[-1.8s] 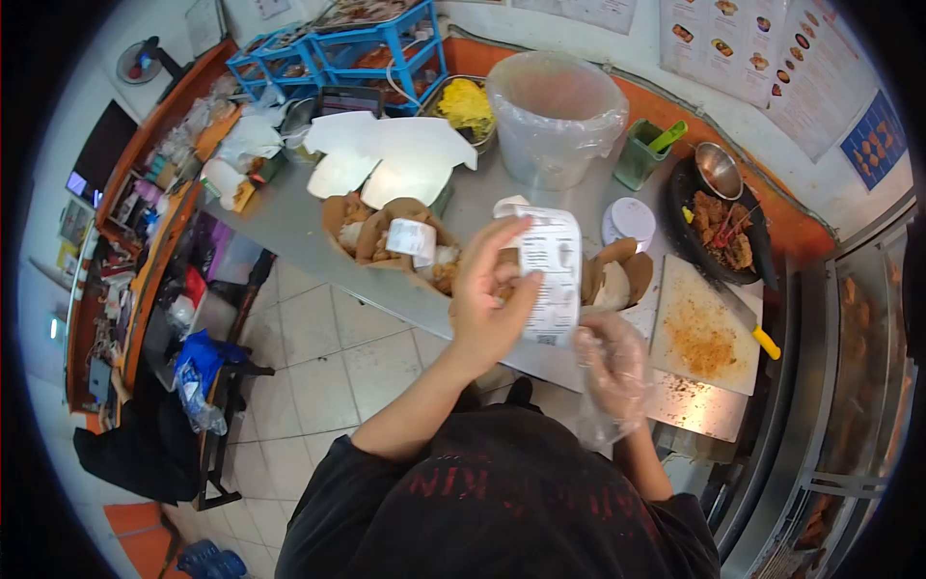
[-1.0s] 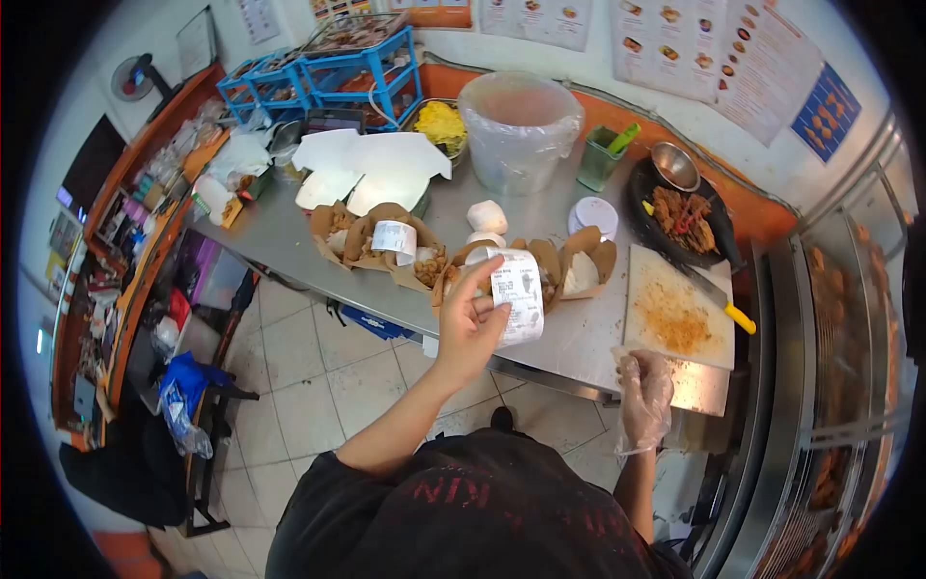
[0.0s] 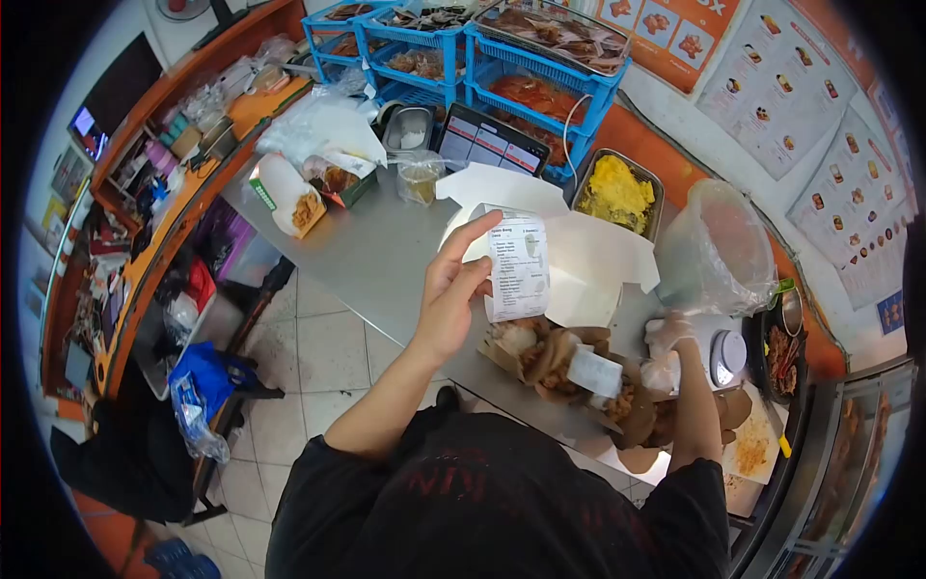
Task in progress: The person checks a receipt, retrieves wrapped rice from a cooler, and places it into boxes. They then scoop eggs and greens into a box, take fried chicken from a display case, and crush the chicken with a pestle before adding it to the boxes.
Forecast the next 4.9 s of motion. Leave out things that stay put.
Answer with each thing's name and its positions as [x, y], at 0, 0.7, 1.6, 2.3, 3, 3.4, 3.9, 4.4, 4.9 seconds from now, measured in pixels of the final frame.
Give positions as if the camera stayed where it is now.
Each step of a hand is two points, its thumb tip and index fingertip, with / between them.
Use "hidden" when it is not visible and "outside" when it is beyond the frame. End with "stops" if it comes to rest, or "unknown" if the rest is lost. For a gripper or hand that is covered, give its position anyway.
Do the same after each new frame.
white paper receipt: [518, 268] [429, 214] [473, 223] [443, 227] [438, 218] [493, 236] [664, 401] [760, 543] [807, 510]
paper-wrapped rice portion: [661, 336] [474, 246] hidden hidden [472, 242] stops
paper-wrapped rice portion: [658, 373] [658, 373] [664, 369] [547, 279] stops
left hand: [487, 257]/[496, 210] [445, 238]/[448, 223] [421, 196]/[468, 184] [396, 214]/[433, 199] [445, 253]/[447, 236] [493, 253]/[493, 193] [663, 394]/[690, 353] [755, 543]/[785, 520] [798, 516]/[820, 493]
right hand: [652, 327]/[668, 308] [462, 226]/[475, 234] [656, 360]/[677, 350] [540, 276]/[548, 259] [545, 302]/[541, 262] [627, 316]/[634, 300] [639, 449]/[641, 444] [740, 578]/[736, 574] [795, 565]/[792, 566]

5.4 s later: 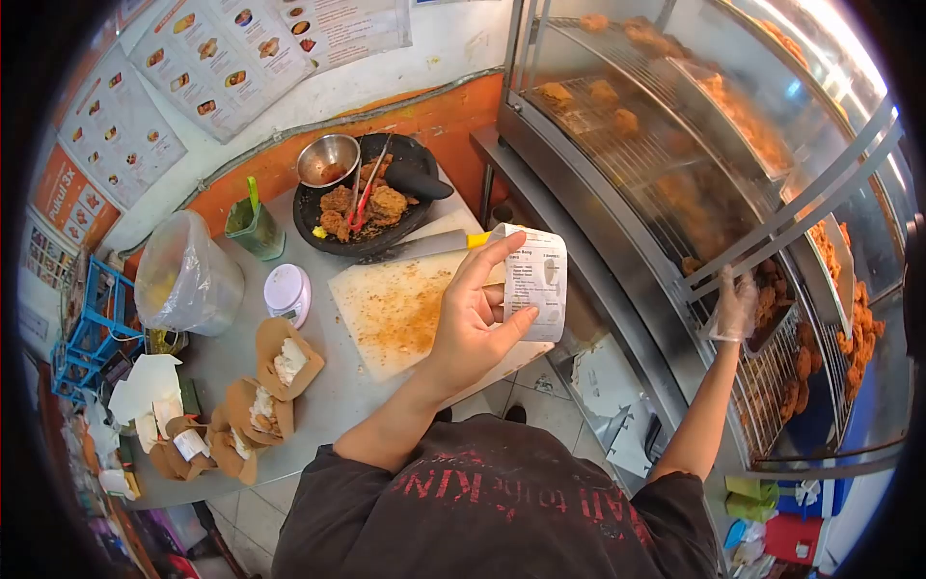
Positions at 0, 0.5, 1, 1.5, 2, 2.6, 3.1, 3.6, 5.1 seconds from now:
white paper receipt: [535, 284] [636, 264] [593, 246] [608, 163] [553, 205] [478, 265] [343, 342] [328, 329] [269, 389]
sliding glass display door: [680, 152] [807, 242] [761, 138] [713, 99] [767, 141] [679, 155] stops
golden fried chicken piece: [625, 122] [625, 122] [625, 122] [625, 122] [625, 122] [604, 82] hidden hidden [380, 310]
dark fried chicken piece: [593, 23] [593, 23] [593, 23] [593, 23] [593, 23] [593, 23] [603, 10] [627, 24] [438, 264]
left hand: [531, 311]/[522, 234] [611, 261]/[618, 221] [558, 224]/[568, 198] [605, 169]/[607, 160] [667, 250]/[661, 234] [469, 278]/[470, 271] [340, 348]/[327, 343] [329, 337]/[318, 333] [268, 394]/[262, 390]
right hand: [725, 262]/[730, 252] [753, 325]/[756, 317] [699, 262]/[700, 246] [614, 294]/[614, 287] [656, 213]/[661, 203] [577, 77]/[620, 70] [582, 7]/[595, 5] [615, 26]/[616, 26] [421, 276]/[422, 247]

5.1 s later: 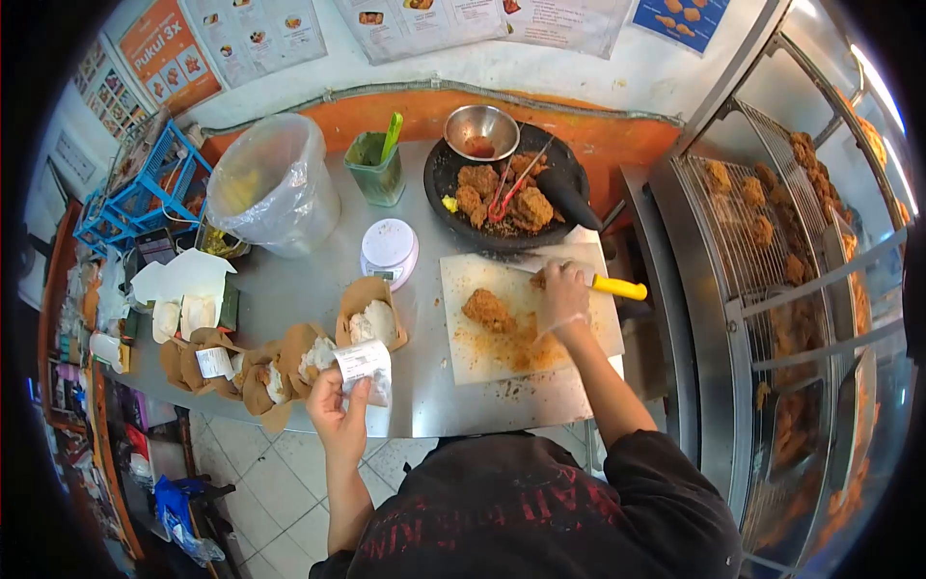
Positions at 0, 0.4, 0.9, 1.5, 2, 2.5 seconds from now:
white paper receipt: [365, 371] [380, 374] [397, 348] [356, 359] [325, 373] [304, 393]
black stone pestle: [569, 198] [555, 187] [628, 176] [539, 289] [494, 285] [482, 273]
left hand: [362, 376]/[356, 369] [382, 378]/[374, 375] [396, 357]/[392, 350] [355, 360]/[350, 354] [323, 376]/[318, 371] [303, 393]/[297, 386]
right hand: [540, 296]/[550, 267] [567, 203]/[569, 168] [621, 203]/[645, 141] [538, 305]/[539, 257] [489, 308]/[500, 252] [474, 297]/[482, 249]

